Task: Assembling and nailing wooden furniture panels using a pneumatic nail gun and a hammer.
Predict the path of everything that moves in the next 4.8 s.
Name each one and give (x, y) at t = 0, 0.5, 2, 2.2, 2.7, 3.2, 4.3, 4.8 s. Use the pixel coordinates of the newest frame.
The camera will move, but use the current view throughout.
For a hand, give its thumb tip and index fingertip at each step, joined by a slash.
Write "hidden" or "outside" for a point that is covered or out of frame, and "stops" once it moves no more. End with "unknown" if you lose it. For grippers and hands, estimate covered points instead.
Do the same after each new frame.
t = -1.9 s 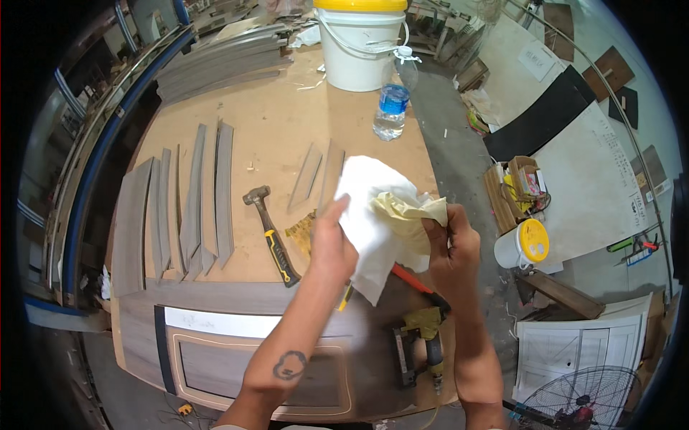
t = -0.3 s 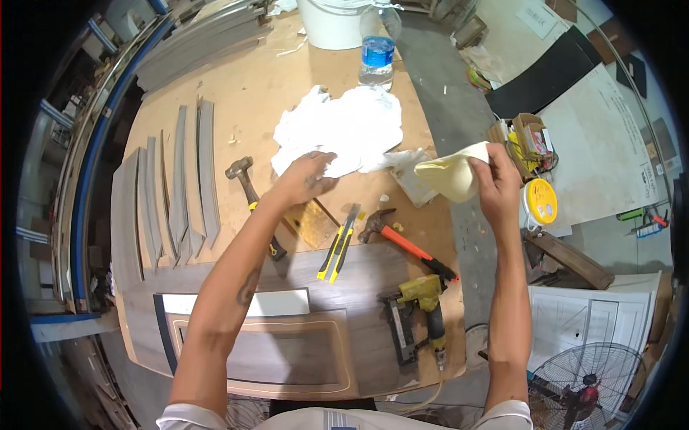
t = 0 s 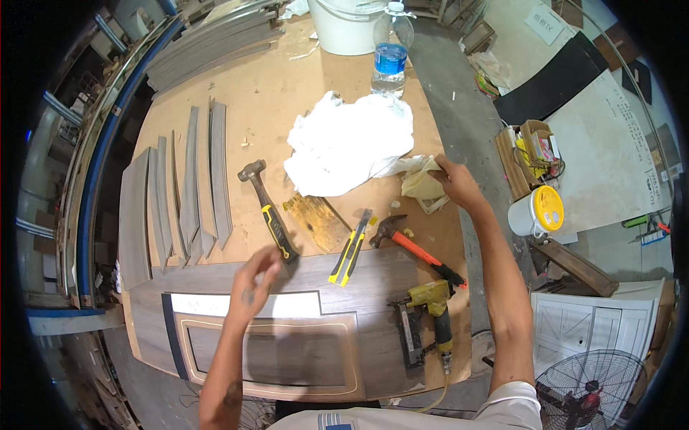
left hand: (276, 267)/(270, 250) (272, 275)/(272, 266) (410, 192)/(407, 179) (407, 197)/(406, 190) (405, 202)/(410, 185) (408, 203)/(409, 178) (343, 157)/(338, 179) (345, 152)/(345, 156)
right hand: (434, 174)/(437, 165) (449, 187)/(455, 154) (462, 205)/(461, 196) (450, 205)/(453, 195) (420, 203)/(433, 171) (419, 202)/(437, 163) (355, 209)/(357, 213) (360, 205)/(360, 171)

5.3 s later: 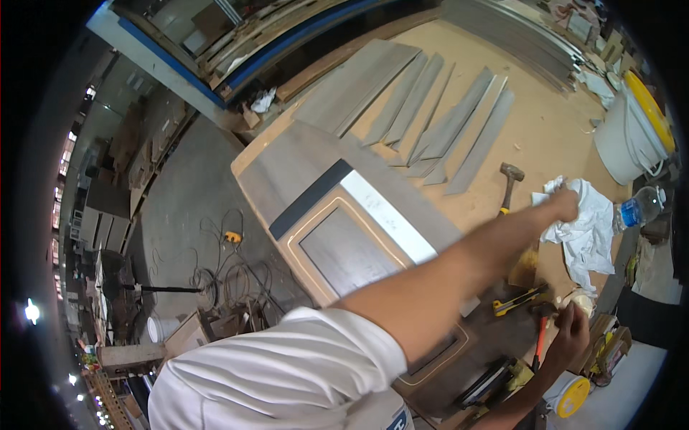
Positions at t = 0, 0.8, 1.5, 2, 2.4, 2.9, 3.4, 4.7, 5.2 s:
grey wood-grain panel: (355, 84) (382, 98) (328, 80) (315, 318) (332, 314) (353, 281) (355, 266) (364, 268) (385, 278)
left hand: (575, 210)/(573, 209) (342, 119)/(328, 106) (217, 109)/(239, 91) (247, 213)/(274, 198) (251, 277)/(270, 267) (273, 250)/(286, 247) (284, 255)/(288, 262) (287, 259)/(290, 267) (278, 245)/(274, 253)
right hand: (571, 314)/(570, 311) (391, 281)/(389, 284) (450, 200)/(468, 208) (456, 425)/(459, 420) outside (442, 423)/(450, 425) (448, 395)/(462, 400) (453, 400)/(466, 403) (441, 385)/(453, 392)

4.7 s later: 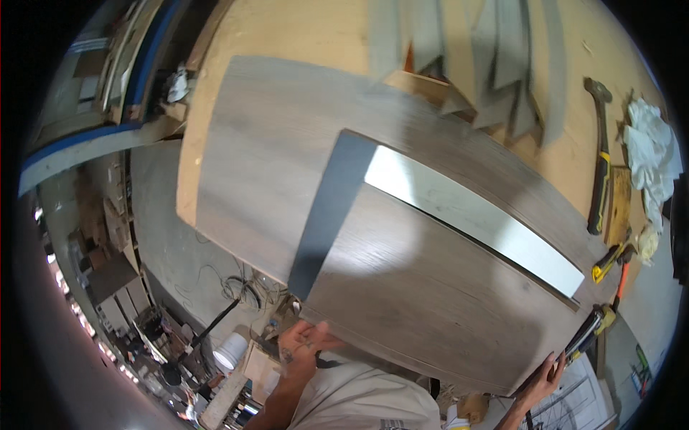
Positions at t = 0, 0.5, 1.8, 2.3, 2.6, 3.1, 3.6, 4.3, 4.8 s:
grey wood-grain panel: (436, 296) (450, 312) (419, 298) (419, 288) (412, 286) (416, 289) (444, 283) (504, 324) (503, 323)
left hand: (323, 324)/(330, 323) (301, 318)/(301, 323) (331, 323)/(338, 328) (339, 315)/(344, 321) (324, 325)/(332, 314) (318, 326)/(332, 310) (325, 334)/(314, 304) (561, 302)/(574, 284) (570, 292)/(581, 271)
right hand: (553, 358)/(562, 351) (541, 350)/(550, 347) (563, 333)/(564, 332) (567, 326)/(563, 337) (569, 326)/(568, 324) (566, 319)/(575, 315) (551, 322)/(563, 317) (493, 367)/(511, 359) (505, 363)/(514, 363)

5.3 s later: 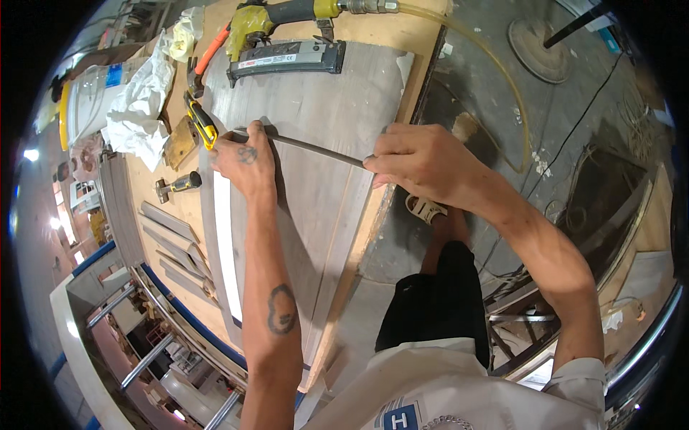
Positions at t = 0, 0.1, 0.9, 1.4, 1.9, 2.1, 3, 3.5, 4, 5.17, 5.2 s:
grey wood-grain panel: (307, 231) (308, 235) (275, 231) stops
yellow pneumatic nail gun: (258, 32) (258, 32) (258, 32) (258, 32) (258, 32) (258, 32) (459, 213) (432, 224) (434, 228) outside outside
left hand: (254, 126)/(230, 139) (254, 127)/(230, 139) (355, 203)/(334, 155) (378, 210)/(371, 171) (382, 203)/(375, 167) (384, 208)/(377, 175) (383, 211)/(376, 167) (386, 214)/(373, 163) (385, 212)/(373, 163) (286, 146)/(237, 152) (286, 138)/(238, 150)
right hand: (381, 185)/(375, 168) (382, 184)/(376, 168) (434, 120)/(427, 106) (270, 68)/(259, 46) (290, 77)/(274, 45) (277, 35)/(275, 7) (468, 301)/(464, 225) (448, 302)/(433, 221) (446, 305)/(442, 245) (423, 68)/(452, 55) (394, 48)/(423, 32)

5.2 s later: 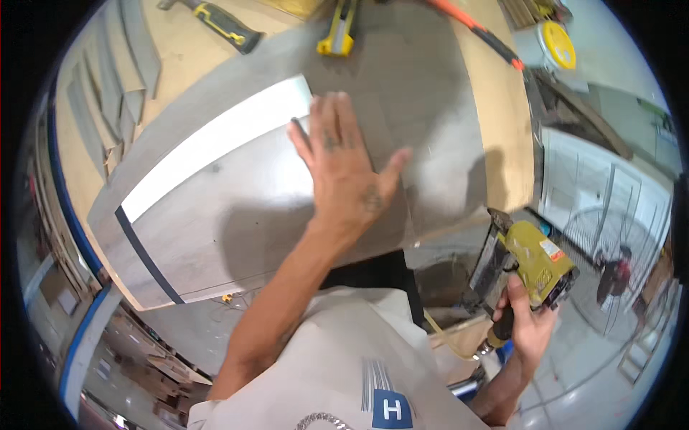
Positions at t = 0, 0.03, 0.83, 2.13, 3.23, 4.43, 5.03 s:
yellow pneumatic nail gun: (533, 260) (538, 247) (443, 109) (386, 70) (195, 314) (186, 323) (186, 321)
left hand: (387, 163)/(352, 112) (391, 154)/(351, 106) (393, 149)/(339, 97) (393, 134)/(339, 91) (205, 304)/(202, 297) (199, 329)/(200, 300) (204, 323)/(203, 301)
right hand: (501, 283)/(505, 278) (507, 272)/(513, 267) (460, 192)/(457, 169) (440, 110)/(438, 95) (237, 321)/(237, 309) (218, 333)/(199, 307) (218, 333)/(195, 307)

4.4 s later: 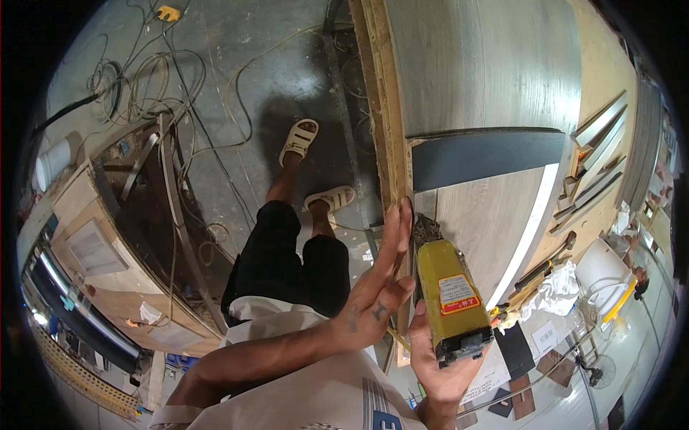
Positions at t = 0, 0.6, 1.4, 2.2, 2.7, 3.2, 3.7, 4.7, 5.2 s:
yellow pneumatic nail gun: (450, 292) (451, 288) (502, 257) (564, 284) (561, 232) (556, 242) (552, 249) (490, 345) (448, 368)
left hand: (406, 289)/(394, 208) (410, 290)/(390, 213) (416, 289)/(391, 213) (493, 207)/(510, 134) (503, 186)/(518, 122) (500, 189)/(519, 125) (506, 189)/(517, 129) (471, 231)/(508, 197) (461, 289)/(489, 274)
right hand: (405, 328)/(445, 292) (413, 333)/(451, 292) (473, 287)/(481, 276) (549, 293)/(545, 287) (555, 242)/(544, 241) (550, 246)/(540, 249) (537, 267)/(544, 254) (479, 347)/(476, 347) (444, 368)/(441, 367)

